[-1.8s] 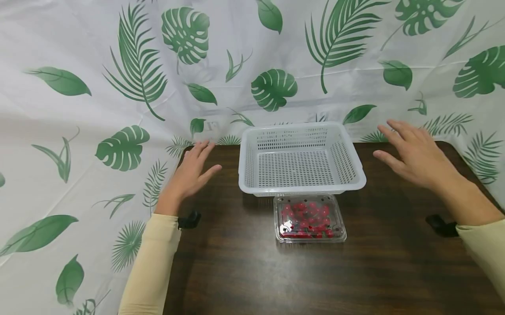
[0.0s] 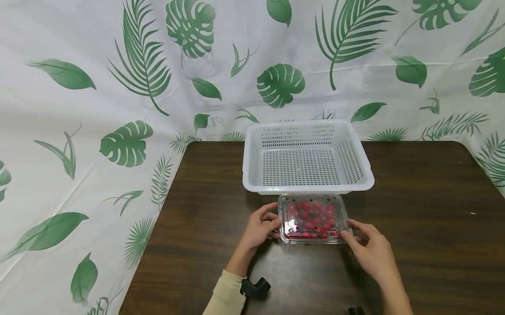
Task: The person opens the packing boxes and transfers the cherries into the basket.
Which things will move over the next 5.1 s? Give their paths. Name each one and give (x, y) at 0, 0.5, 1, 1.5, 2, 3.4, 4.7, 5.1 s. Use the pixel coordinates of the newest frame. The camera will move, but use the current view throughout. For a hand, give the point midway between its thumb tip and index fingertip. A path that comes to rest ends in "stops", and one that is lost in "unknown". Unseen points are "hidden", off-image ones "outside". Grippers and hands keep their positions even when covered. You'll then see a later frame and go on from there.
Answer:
clear plastic clamshell cherry box: (313, 219) (313, 228) (314, 234) (314, 234) (313, 236) (312, 235) (311, 227) (312, 224)
left hand: (282, 212) (286, 234) (280, 237) (286, 212) (294, 219) (304, 253) (315, 251) (315, 249)
right hand: (347, 226) (349, 222) (352, 218) (348, 240) (341, 239) (324, 210) (311, 222) (311, 237)

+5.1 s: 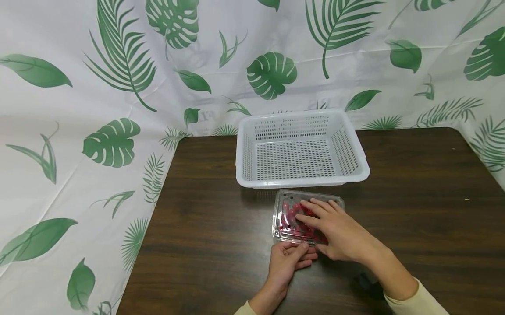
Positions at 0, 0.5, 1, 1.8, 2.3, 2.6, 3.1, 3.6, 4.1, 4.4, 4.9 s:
clear plastic clamshell cherry box: (308, 219) (308, 218) (307, 218) (307, 219) (308, 219) (307, 218) (306, 222) (308, 224) (309, 230) (312, 232) (323, 228)
left hand: (312, 243) (312, 243) (312, 243) (312, 242) (313, 243) (312, 243) (312, 244) (312, 247) (300, 252) (291, 252) (276, 235)
right hand: (308, 232) (309, 228) (307, 229) (307, 228) (307, 228) (307, 226) (309, 216) (318, 205) (327, 201) (346, 195) (370, 204)

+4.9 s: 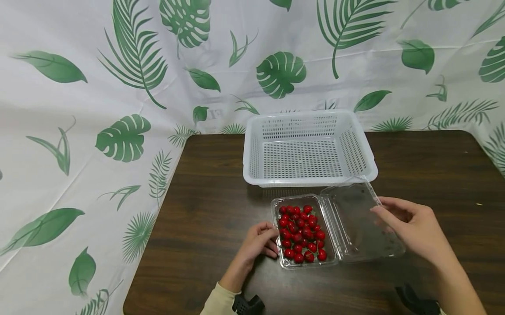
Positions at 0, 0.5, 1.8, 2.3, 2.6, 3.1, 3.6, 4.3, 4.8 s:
left hand: (281, 234) (278, 222) (277, 216) (267, 210) (274, 207) (299, 238) (298, 234) (297, 232) (294, 228)
right hand: (377, 205) (384, 216) (377, 213) (380, 201) (338, 218) (318, 234) (320, 228) (311, 221) (319, 208)

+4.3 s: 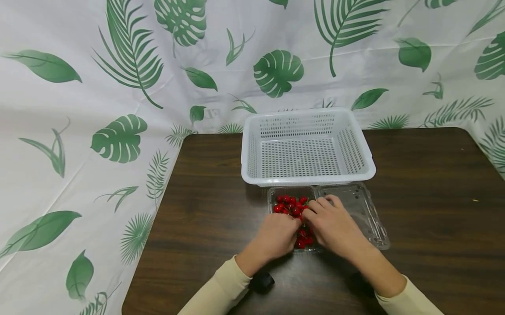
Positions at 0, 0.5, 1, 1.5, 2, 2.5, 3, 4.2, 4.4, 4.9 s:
red cherry: hidden (312, 208) (323, 174) (324, 171) (319, 168) stops
pair of red cherries: hidden hidden hidden hidden (283, 218) (275, 188) (269, 164) (273, 172) stops
left hand: (296, 231) (293, 227) (289, 227) (284, 223) (278, 214) (266, 187) (261, 163) (295, 201) (294, 230) (297, 233)
right hand: (310, 220) (318, 208) (331, 173) (332, 168) (332, 169) (314, 201) (309, 223) (312, 220) stops

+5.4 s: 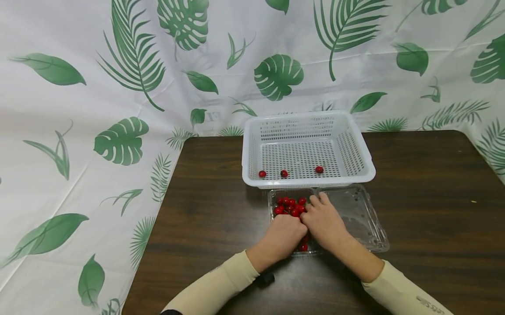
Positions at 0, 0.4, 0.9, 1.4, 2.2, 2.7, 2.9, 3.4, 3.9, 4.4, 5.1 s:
pair of red cherries: hidden hidden hidden hidden (317, 174) (322, 167) (321, 174) (329, 171) stops
red cherry: hidden hidden hidden (302, 234) (300, 231) (295, 224) (291, 213) (276, 184) (272, 166) (268, 158) (268, 158)
left hand: (299, 232) (296, 231) (296, 232) (297, 231) (294, 230) (289, 223) (285, 213) (272, 185) (267, 163) (289, 223) (291, 220)
right hand: (313, 220) (315, 221) (312, 220) (312, 216) (326, 178) (330, 171) (330, 173) (309, 211) (306, 228) (304, 230) (309, 226)

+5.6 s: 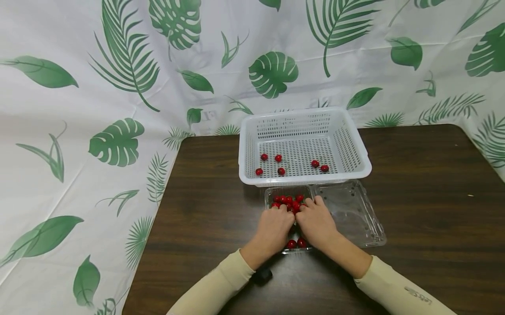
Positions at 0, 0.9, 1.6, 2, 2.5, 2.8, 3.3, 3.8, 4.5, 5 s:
pair of red cherries: hidden hidden hidden hidden (298, 209) (299, 204) (312, 169) (324, 152) (319, 169) (324, 168)
red cherry: hidden hidden hidden hidden hidden hidden (294, 232) (291, 233) (287, 226) (280, 213)
left hand: (288, 223) (295, 226) (296, 226) (295, 228) (295, 229) (292, 231) (285, 232) (284, 231) (283, 224) (278, 208)
right hand: (306, 221) (304, 216) (305, 217) (304, 216) (303, 217) (304, 213) (317, 182) (325, 162) (329, 164) (314, 184)

